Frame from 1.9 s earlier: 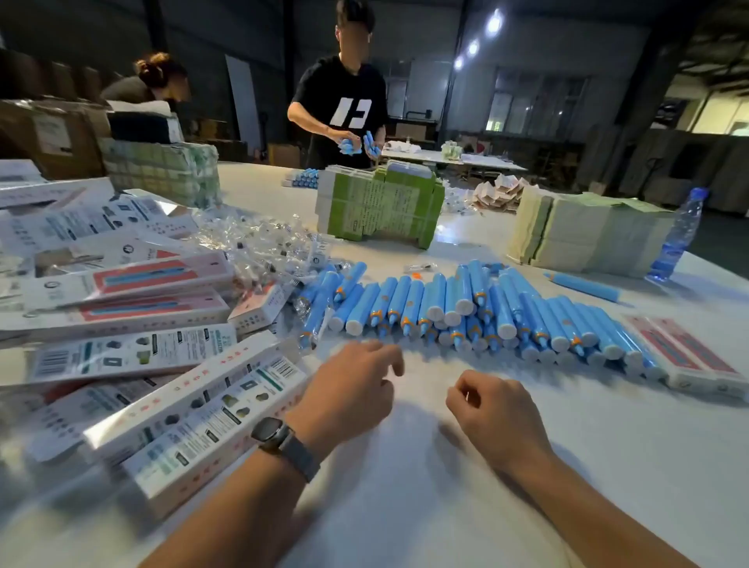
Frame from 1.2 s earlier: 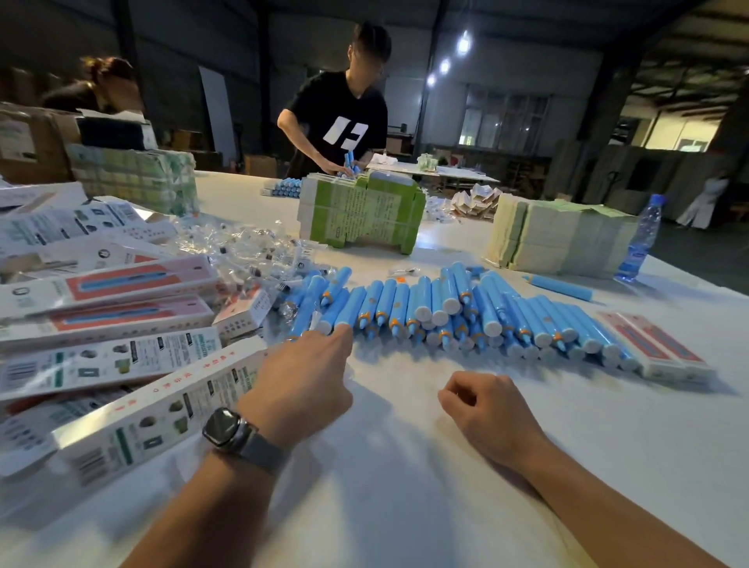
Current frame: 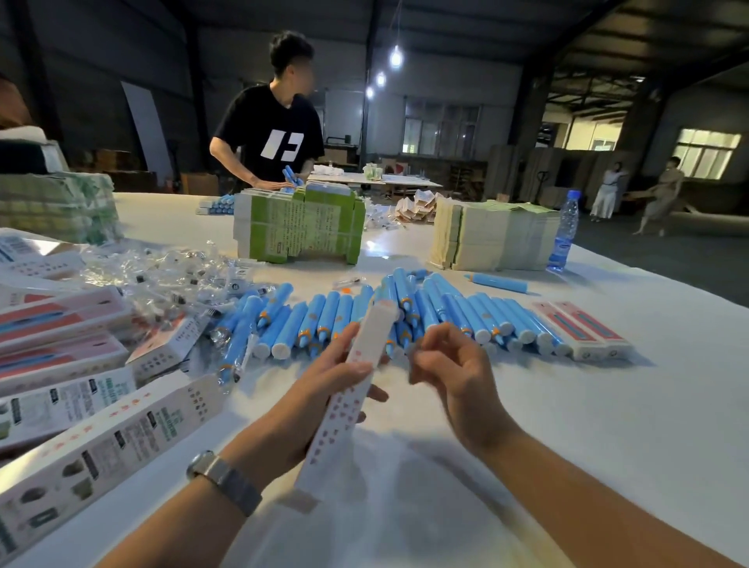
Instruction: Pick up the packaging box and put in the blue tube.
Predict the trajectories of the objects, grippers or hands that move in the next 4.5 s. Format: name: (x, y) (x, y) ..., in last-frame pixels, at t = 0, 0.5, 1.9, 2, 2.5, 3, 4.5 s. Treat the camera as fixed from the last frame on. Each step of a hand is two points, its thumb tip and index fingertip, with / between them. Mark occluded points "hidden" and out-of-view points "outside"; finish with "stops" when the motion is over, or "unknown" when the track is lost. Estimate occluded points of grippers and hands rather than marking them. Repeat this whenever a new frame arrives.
white and pink packaging box: (348, 401) (333, 393) (293, 385) (292, 387) (275, 390) (124, 308) (253, 388)
blue tube with orange button: hidden hidden (373, 220) (369, 218) (321, 271) hidden hidden
left hand: (377, 373)/(384, 327) (372, 375)/(364, 327) (325, 382)/(337, 332) (328, 368)/(336, 329) (316, 327)/(330, 314) (167, 280)/(142, 276) (291, 334)/(300, 316)
right hand: (411, 360)/(422, 357) (417, 313)/(430, 302) (337, 258)/(382, 156) (331, 261)/(371, 154) (308, 284)/(323, 187) (241, 335)/(246, 321) (255, 278)/(282, 300)

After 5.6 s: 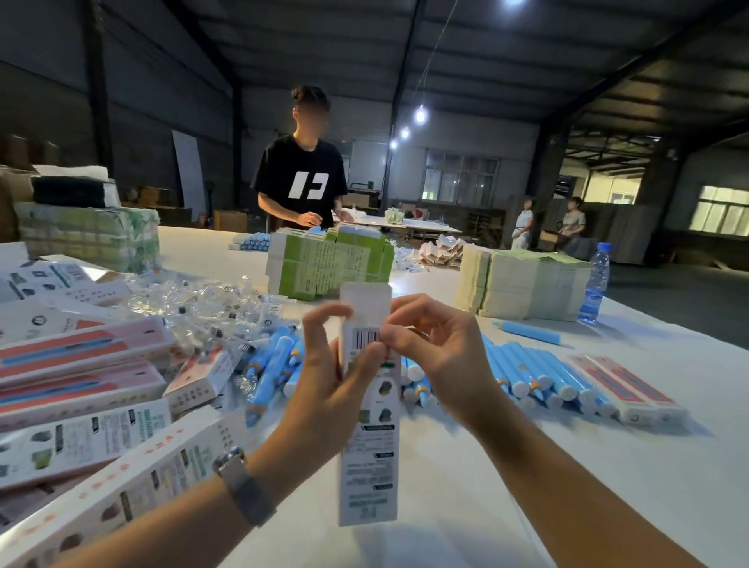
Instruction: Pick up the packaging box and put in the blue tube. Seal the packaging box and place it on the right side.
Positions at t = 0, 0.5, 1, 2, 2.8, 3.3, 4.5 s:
white and pink packaging box: (370, 419) (378, 436) (382, 436) (384, 437) (383, 442) (384, 437) outside
left hand: (385, 346)/(355, 320) (391, 364)/(360, 319) (402, 370)/(379, 322) (404, 378)/(387, 336) (397, 370)/(380, 356) (379, 368)/(369, 345) (356, 393)/(375, 385)
right hand: (382, 333)/(387, 333) (388, 349)/(384, 335) (388, 341)/(384, 342) (398, 337)/(398, 341) (396, 363)/(390, 352) (386, 349)/(379, 326) (592, 414)/(577, 403)

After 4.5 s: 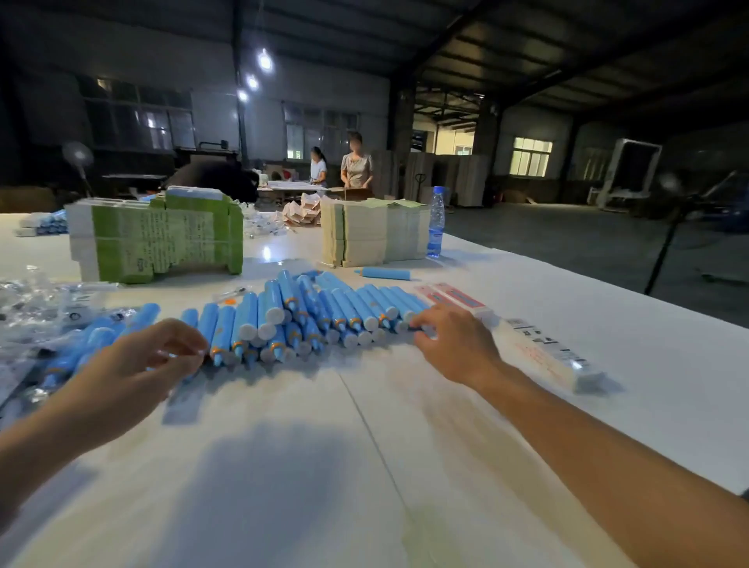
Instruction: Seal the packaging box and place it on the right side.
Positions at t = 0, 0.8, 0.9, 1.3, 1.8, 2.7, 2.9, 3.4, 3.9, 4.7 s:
white and pink packaging box: hidden outside outside (120, 351) (166, 391) (147, 396) (145, 398) (121, 387) outside outside
blue tube with orange button: hidden hidden hidden hidden hidden (261, 278) (220, 212) hidden hidden hidden
left hand: (192, 366)/(209, 352) outside/(55, 412) (5, 451)/(56, 393) (89, 278)/(45, 251) (208, 381)/(201, 342) (208, 380)/(172, 345) (206, 376)/(171, 341) (173, 363)/(145, 339) (22, 339)/outside (27, 331)/outside
right hand: (419, 328)/(409, 322) (154, 368)/(132, 368) (150, 372)/(126, 372) (110, 318)/(92, 298) (206, 294)/(205, 275) (253, 248)/(266, 218) (213, 185)/(260, 125) (129, 291)/(145, 278) (113, 387)/(109, 378) (33, 313)/(34, 320)

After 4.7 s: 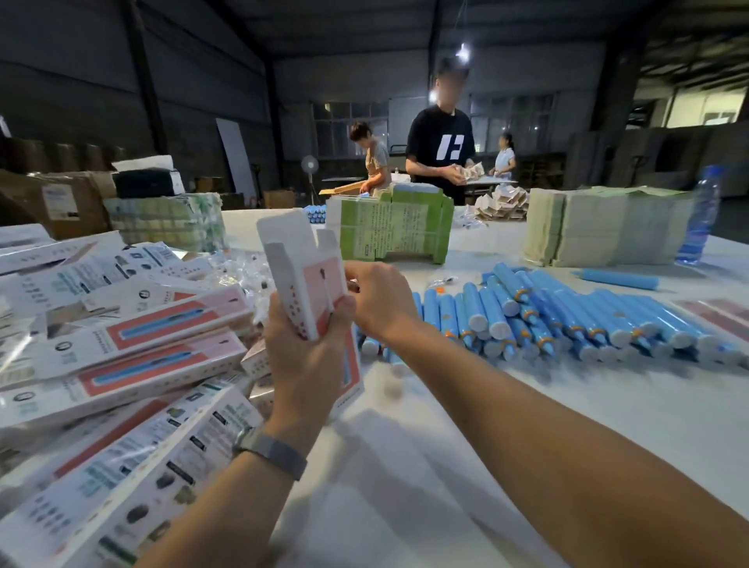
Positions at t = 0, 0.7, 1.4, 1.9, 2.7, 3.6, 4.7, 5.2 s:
white and pink packaging box: (322, 326) (439, 339) (433, 340) (429, 353) (446, 387) (448, 408) (470, 408) (468, 415)
brush head in clear wrapper: hidden (471, 262) (435, 275) hidden hidden hidden hidden hidden
left hand: (345, 295)/(315, 283) (448, 351)/(409, 330) (447, 351)/(402, 333) (440, 340)/(402, 321) (412, 322)/(415, 276) (410, 310)/(417, 301) (420, 317)/(424, 279) (419, 317)/(432, 293)
right hand: (335, 282)/(334, 287) (477, 253)/(472, 240) (432, 262)/(434, 239) (432, 293)/(423, 290) (435, 311)/(427, 276) (429, 319)/(461, 268) (429, 296)/(424, 281) (442, 292)/(430, 288)

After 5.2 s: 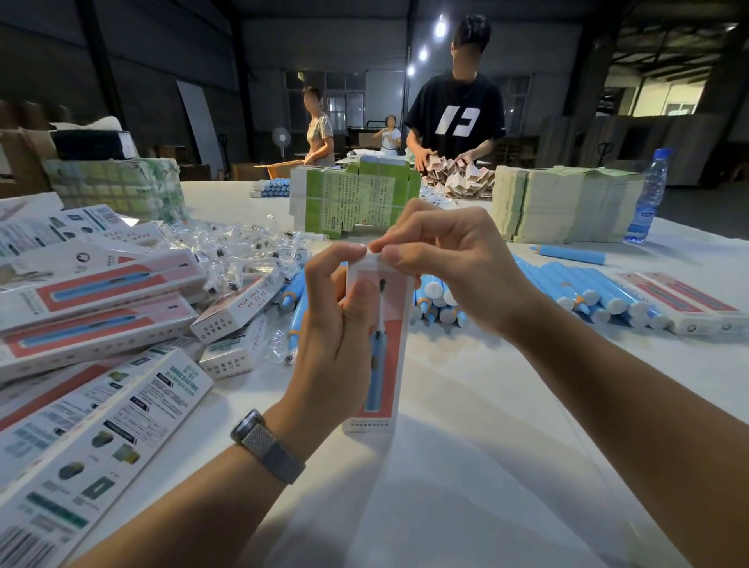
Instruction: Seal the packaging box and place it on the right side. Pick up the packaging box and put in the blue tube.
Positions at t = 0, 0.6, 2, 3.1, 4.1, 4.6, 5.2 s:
white and pink packaging box: (378, 344) (382, 334) outside hidden hidden hidden hidden
white and pink packaging box: (238, 305) (238, 305) hidden (268, 263) (375, 301) (385, 310) (375, 312)
left hand: (359, 271)/(369, 246) (361, 301)/(359, 240) (367, 344)/(392, 322) (282, 247)/(268, 217) (409, 338)/(369, 282) (384, 302)/(370, 268) (392, 320)/(379, 281)
right hand: (384, 248)/(371, 244) (376, 255)/(372, 238) (586, 327)/(570, 309) (350, 268)/(347, 243) (431, 264)/(437, 251) (446, 288)/(467, 277) (438, 133)/(427, 154)

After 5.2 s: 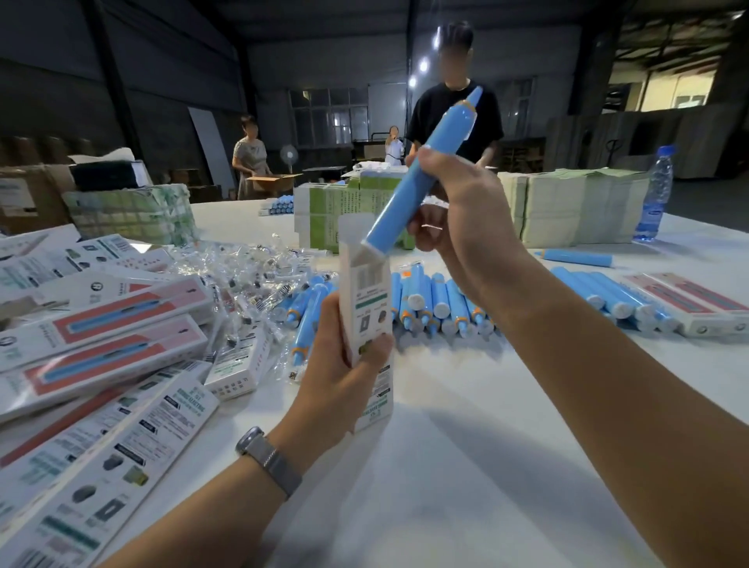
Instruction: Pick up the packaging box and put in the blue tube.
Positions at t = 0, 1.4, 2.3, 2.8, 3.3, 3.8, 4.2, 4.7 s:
white and pink packaging box: (367, 330) (235, 268) (338, 314) (338, 315) (345, 343) (349, 356) (352, 355) (359, 359)
blue tube with orange button: (419, 176) hidden (311, 309) hidden hidden hidden hidden hidden
brush head in clear wrapper: hidden (318, 350) (350, 203) hidden hidden hidden hidden hidden
left hand: (387, 336)/(372, 298) (266, 286)/(227, 263) (366, 329)/(326, 292) (365, 330)/(334, 295) (329, 294)/(332, 272) (344, 299)/(334, 267) (347, 297)/(305, 241) (359, 305)/(340, 263)
right hand: (420, 154)/(411, 174) (316, 389)/(292, 371) (372, 166)/(375, 134) (329, 262)/(338, 264) (345, 280)/(346, 229) (357, 281)/(347, 272) (359, 276)/(346, 256) (348, 273)/(338, 262)

